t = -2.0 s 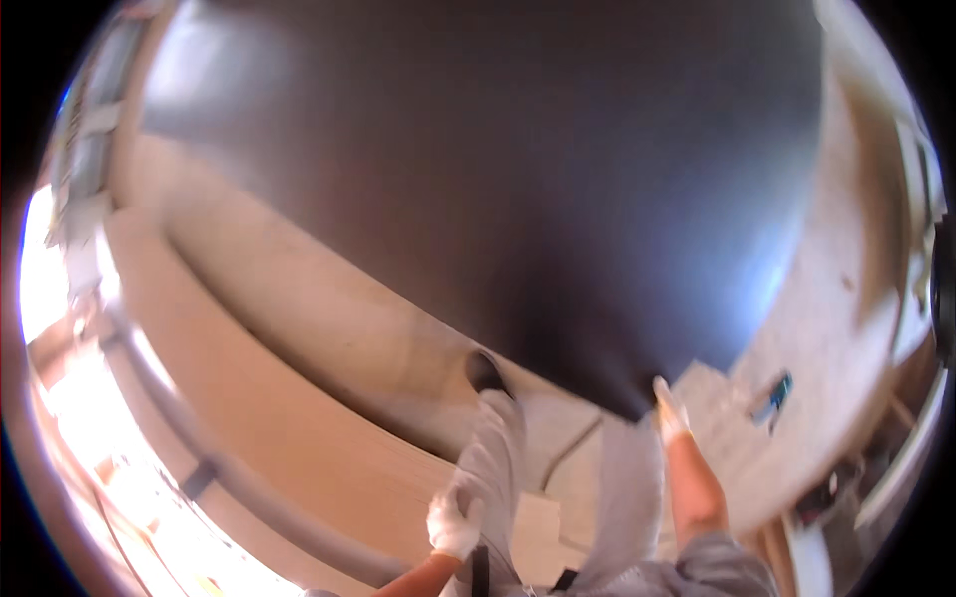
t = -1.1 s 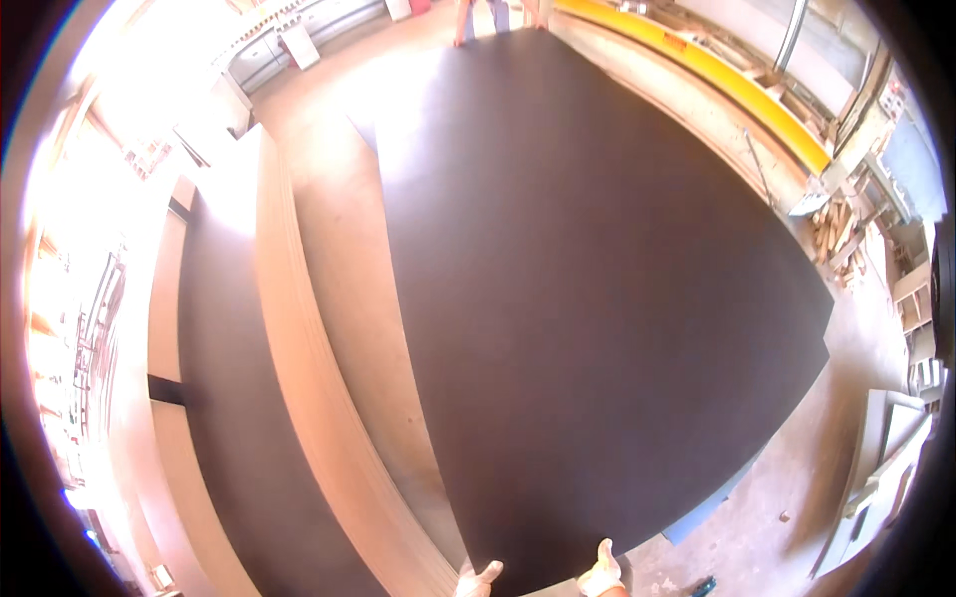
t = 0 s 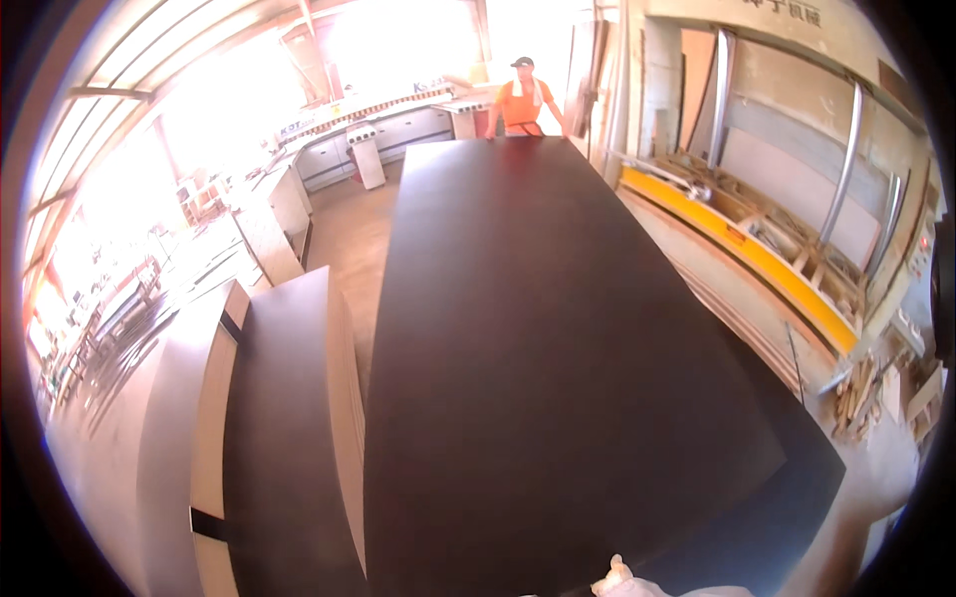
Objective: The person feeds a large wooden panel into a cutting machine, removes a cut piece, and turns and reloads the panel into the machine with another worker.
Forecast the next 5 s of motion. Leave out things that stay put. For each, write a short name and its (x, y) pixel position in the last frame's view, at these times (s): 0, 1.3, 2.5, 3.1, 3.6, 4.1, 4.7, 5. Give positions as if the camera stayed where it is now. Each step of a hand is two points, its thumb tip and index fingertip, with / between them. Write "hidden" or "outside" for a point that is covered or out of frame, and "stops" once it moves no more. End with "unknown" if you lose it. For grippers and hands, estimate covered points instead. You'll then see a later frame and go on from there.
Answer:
large black laminated wooden panel: (538, 336) (393, 174) (373, 141) (364, 138) (353, 129) (350, 130) (318, 129) (315, 135)
left hand: (405, 571)/(418, 575) (305, 227)/(309, 233) (325, 162)/(325, 167) (325, 154)/(325, 157) (329, 148)/(334, 151) (329, 152)/(332, 154) (309, 143)/(310, 145) (297, 158)/(296, 161)
right hand: (621, 550)/(606, 554) (427, 250)/(420, 261) (381, 179)/(378, 185) (360, 170)/(359, 173) (340, 155)/(336, 158) (353, 146)/(358, 149) (324, 138)/(324, 141) (313, 158)/(313, 161)

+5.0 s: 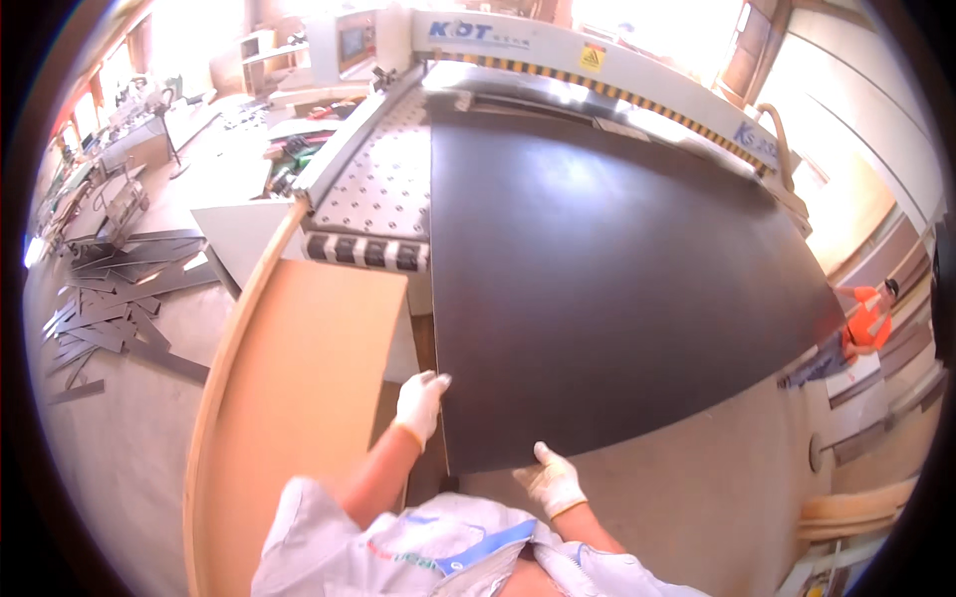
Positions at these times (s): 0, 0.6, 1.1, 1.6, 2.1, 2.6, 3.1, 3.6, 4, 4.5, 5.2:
large black laminated wooden panel: (612, 261) (570, 192) (560, 165) (567, 150) (586, 150) (549, 137) (507, 134) (503, 141) (502, 136) (527, 130) (500, 138)
left hand: (456, 378)/(442, 370) (443, 289)/(417, 267) unknown
right hand: (546, 439)/(537, 441) (502, 315)/(518, 306) (568, 259)/(567, 235) (564, 231)/(562, 208) (558, 216)/(559, 195) (563, 217)/(560, 199) (566, 213)/(557, 203) (567, 215)/(560, 206) (565, 211)/(556, 204) (549, 187)/(555, 175) (543, 198)/(550, 180)

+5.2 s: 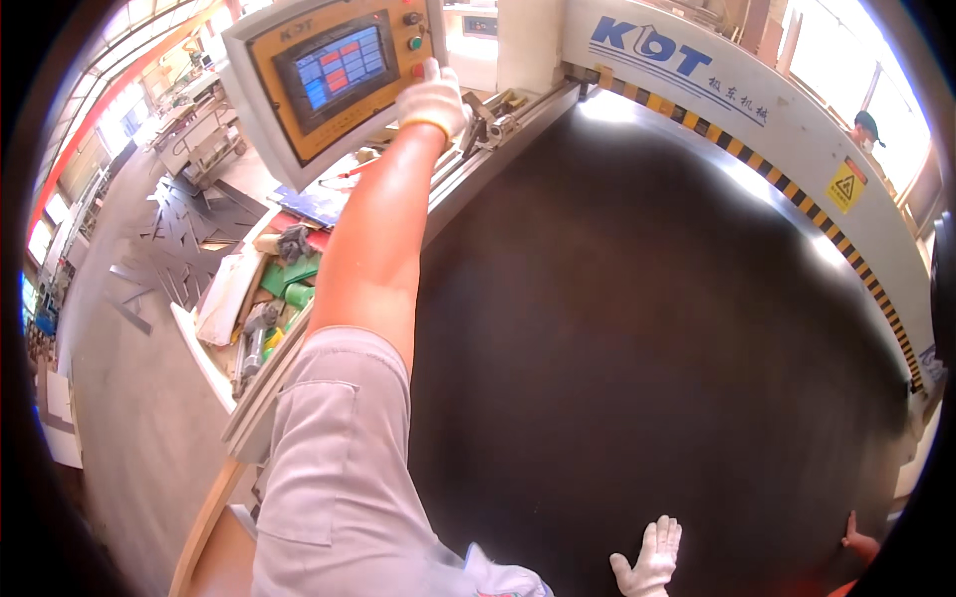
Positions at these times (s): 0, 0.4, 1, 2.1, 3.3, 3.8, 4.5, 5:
large black laminated wooden panel: (635, 351) (626, 328) (721, 403) (743, 475) (725, 477) (729, 464) (746, 472) (732, 472)
left hand: (468, 110)/(447, 73) (442, 73)/(419, 49) outside unknown
right hand: (613, 557)/(651, 524) (609, 558)/(646, 525) (619, 551)/(653, 523) (619, 547)/(655, 517) (620, 551)/(651, 524) (726, 575)/(749, 567) stops

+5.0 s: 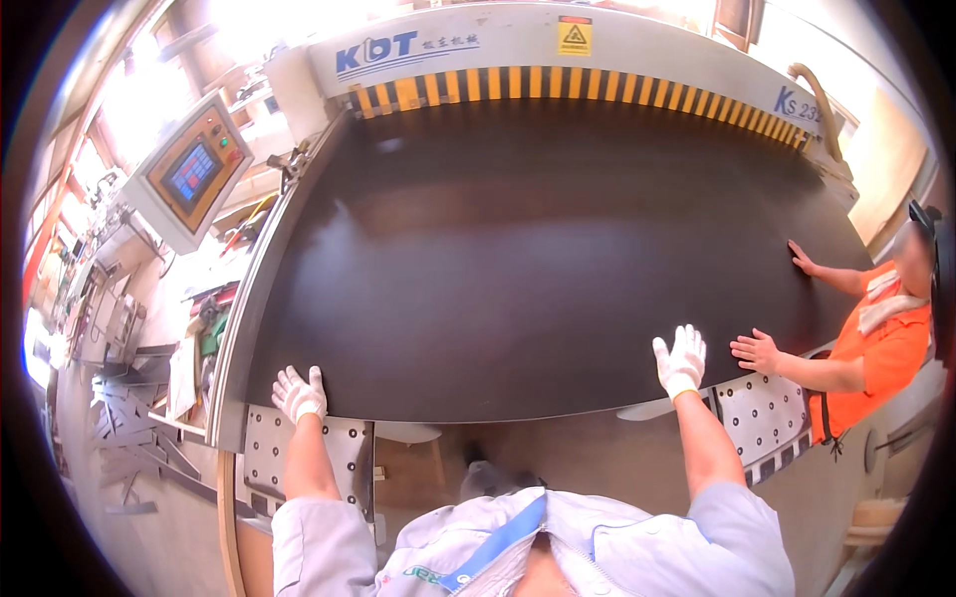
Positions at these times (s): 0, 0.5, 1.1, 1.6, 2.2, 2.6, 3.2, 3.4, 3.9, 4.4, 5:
large black laminated wooden panel: (538, 246) (532, 252) (500, 252) (479, 259) (445, 239) (463, 239) (484, 251) (484, 250) (455, 239) (465, 265) (479, 256)
right hand: (658, 342)/(683, 327) (662, 342)/(686, 329) (662, 342)/(683, 328) (674, 363)/(697, 349) (665, 395)/(691, 377) (670, 392)/(690, 385) (661, 377)/(687, 370) (656, 375)/(679, 366) (643, 384)/(674, 366) stops

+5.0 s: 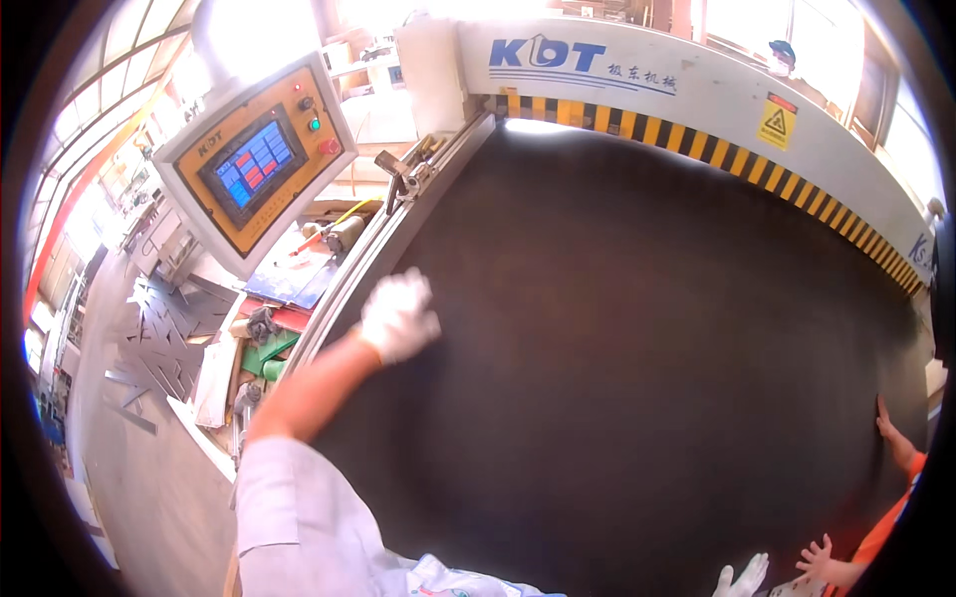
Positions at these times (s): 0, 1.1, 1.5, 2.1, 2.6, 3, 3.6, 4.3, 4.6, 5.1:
large black laminated wooden panel: (620, 366) (687, 446) (705, 442) (708, 402) (706, 441) (694, 428) (703, 424) (757, 441) (756, 442) (729, 407)
left hand: (428, 315)/(419, 288) (401, 470)/(366, 446) (395, 465)/(363, 444) stops

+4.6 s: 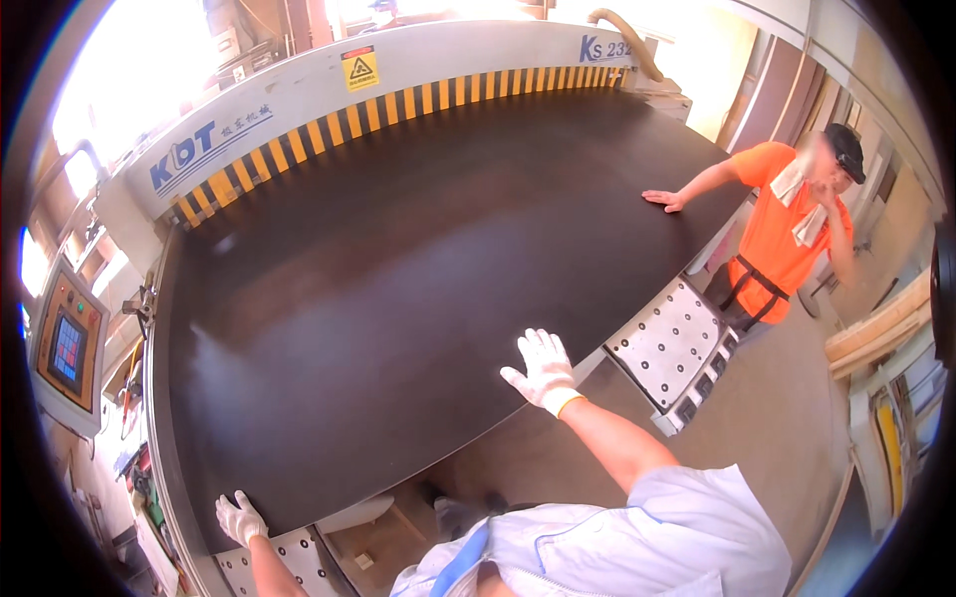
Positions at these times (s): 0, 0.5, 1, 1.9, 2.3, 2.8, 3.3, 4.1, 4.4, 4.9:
large black laminated wooden panel: (418, 281) (423, 281) (424, 281) (379, 300) (356, 313) (370, 299) (393, 288) (358, 308) (402, 277) (402, 286)
left hand: (237, 493)/(221, 498) (236, 493)/(220, 498) (237, 491)/(221, 496) (238, 497)/(223, 501) (240, 496)/(226, 498) (240, 497)/(227, 500) (264, 491)/(246, 505) (272, 484)/(249, 501) (278, 484)/(256, 499) (277, 490)/(262, 505)

